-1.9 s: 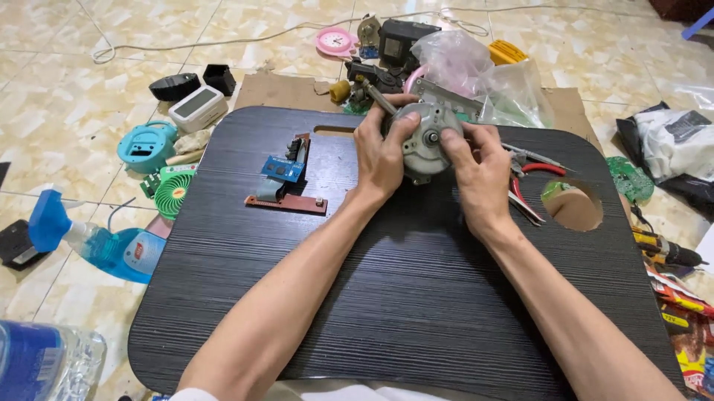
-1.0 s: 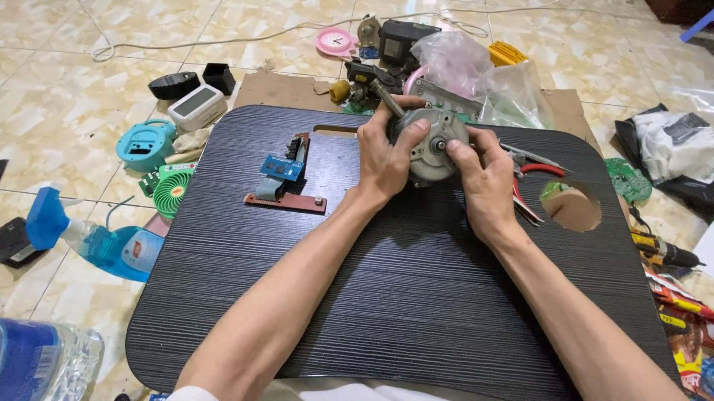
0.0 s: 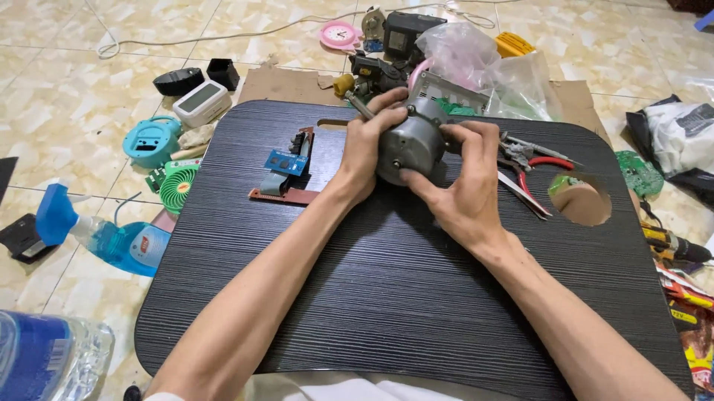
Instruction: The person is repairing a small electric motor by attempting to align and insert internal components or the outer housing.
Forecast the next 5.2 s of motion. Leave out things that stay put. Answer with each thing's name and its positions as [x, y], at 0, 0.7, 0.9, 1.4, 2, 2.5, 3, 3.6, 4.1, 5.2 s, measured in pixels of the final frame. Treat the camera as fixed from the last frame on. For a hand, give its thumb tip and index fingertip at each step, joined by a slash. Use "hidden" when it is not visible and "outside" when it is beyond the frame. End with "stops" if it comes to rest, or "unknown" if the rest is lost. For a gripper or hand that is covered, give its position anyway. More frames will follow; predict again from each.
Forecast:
left hand: [409, 112]/[411, 90] [426, 101]/[421, 90] [406, 97]/[411, 92] [379, 101]/[397, 88] [408, 120]/[403, 95] [440, 177]/[388, 107] [393, 116]/[394, 105] [431, 105]/[379, 98] [429, 101]/[405, 109] [425, 105]/[406, 110]
right hand: [399, 170]/[445, 127] [413, 175]/[443, 129] [438, 159]/[449, 137] [443, 152]/[444, 140] [464, 141]/[460, 132] [457, 145]/[460, 131] [467, 145]/[465, 129] [457, 149]/[464, 136] [456, 148]/[455, 129] [451, 157]/[445, 144]

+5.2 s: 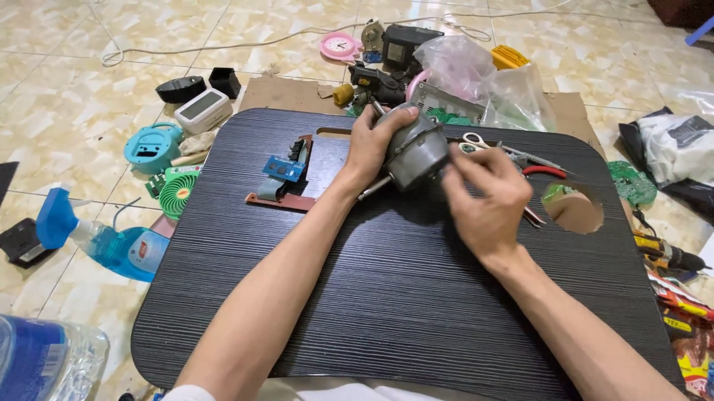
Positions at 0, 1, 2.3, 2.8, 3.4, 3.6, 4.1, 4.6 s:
right hand: [452, 164]/[446, 151] [454, 155]/[450, 144] [453, 155]/[452, 163] [445, 159]/[444, 169] [429, 173]/[431, 182] [422, 179]/[427, 189] stops

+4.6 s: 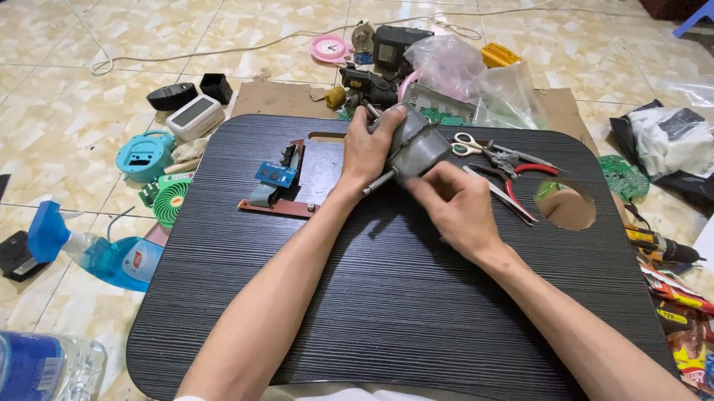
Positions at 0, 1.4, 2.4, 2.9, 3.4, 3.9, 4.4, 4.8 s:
left hand: [407, 111]/[389, 122] [422, 118]/[403, 131] [424, 111]/[401, 96] [420, 104]/[399, 97] [422, 112]/[411, 106] stops
right hand: [409, 183]/[416, 193] [447, 151]/[444, 147] [428, 171]/[423, 163] [427, 164]/[426, 160] [432, 161]/[432, 159] [440, 161]/[441, 161] [424, 170]/[425, 174] [421, 174]/[421, 173]

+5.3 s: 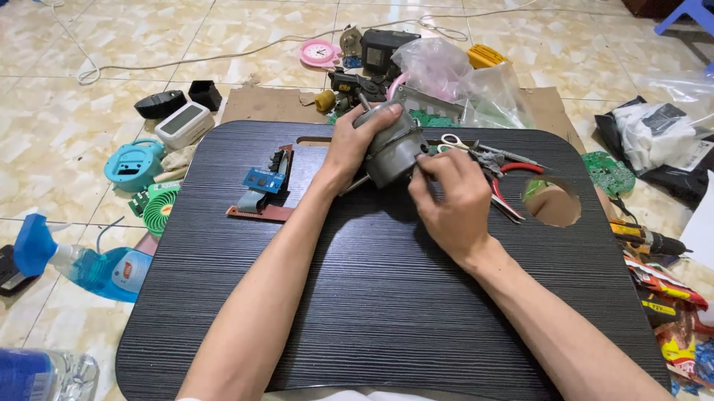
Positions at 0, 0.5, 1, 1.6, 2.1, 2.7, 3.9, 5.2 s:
right hand: [418, 167]/[418, 167] [410, 177]/[410, 177] [398, 185]/[398, 182] [407, 178]/[408, 176] [417, 173]/[417, 170] [416, 172]/[416, 172] [414, 173]/[415, 170] [427, 169]/[427, 164]

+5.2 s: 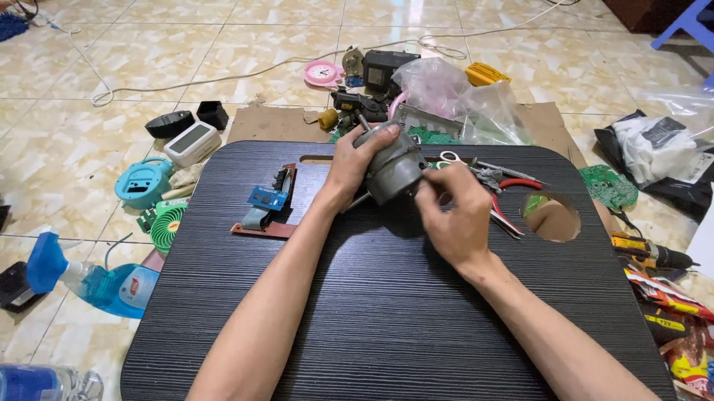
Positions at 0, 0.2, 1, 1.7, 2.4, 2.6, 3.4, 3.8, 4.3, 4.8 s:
right hand: [423, 180]/[423, 176] [416, 183]/[416, 180] [424, 181]/[422, 177] [412, 190]/[410, 188] [430, 180]/[428, 175] [408, 191]/[405, 190] [423, 180]/[424, 178] [428, 178]/[428, 174] [407, 188]/[407, 186] [412, 186]/[406, 180]

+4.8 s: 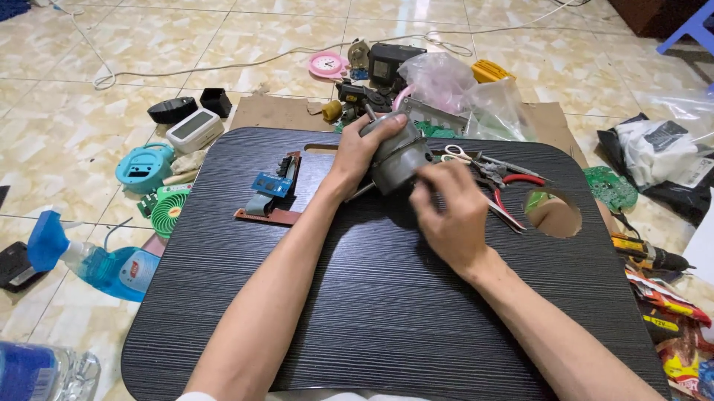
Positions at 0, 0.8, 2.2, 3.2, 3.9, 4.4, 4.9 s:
left hand: [410, 121]/[401, 119] [411, 122]/[401, 119] [396, 102]/[408, 114] [399, 111]/[405, 125] [411, 120]/[404, 120] [413, 126]/[401, 118] [414, 126]/[403, 120]
right hand: [420, 180]/[415, 173] [416, 179]/[409, 174] [446, 155]/[444, 148] [450, 154]/[448, 141] [452, 157]/[452, 151] [449, 161]/[447, 155] [452, 165]/[447, 158]

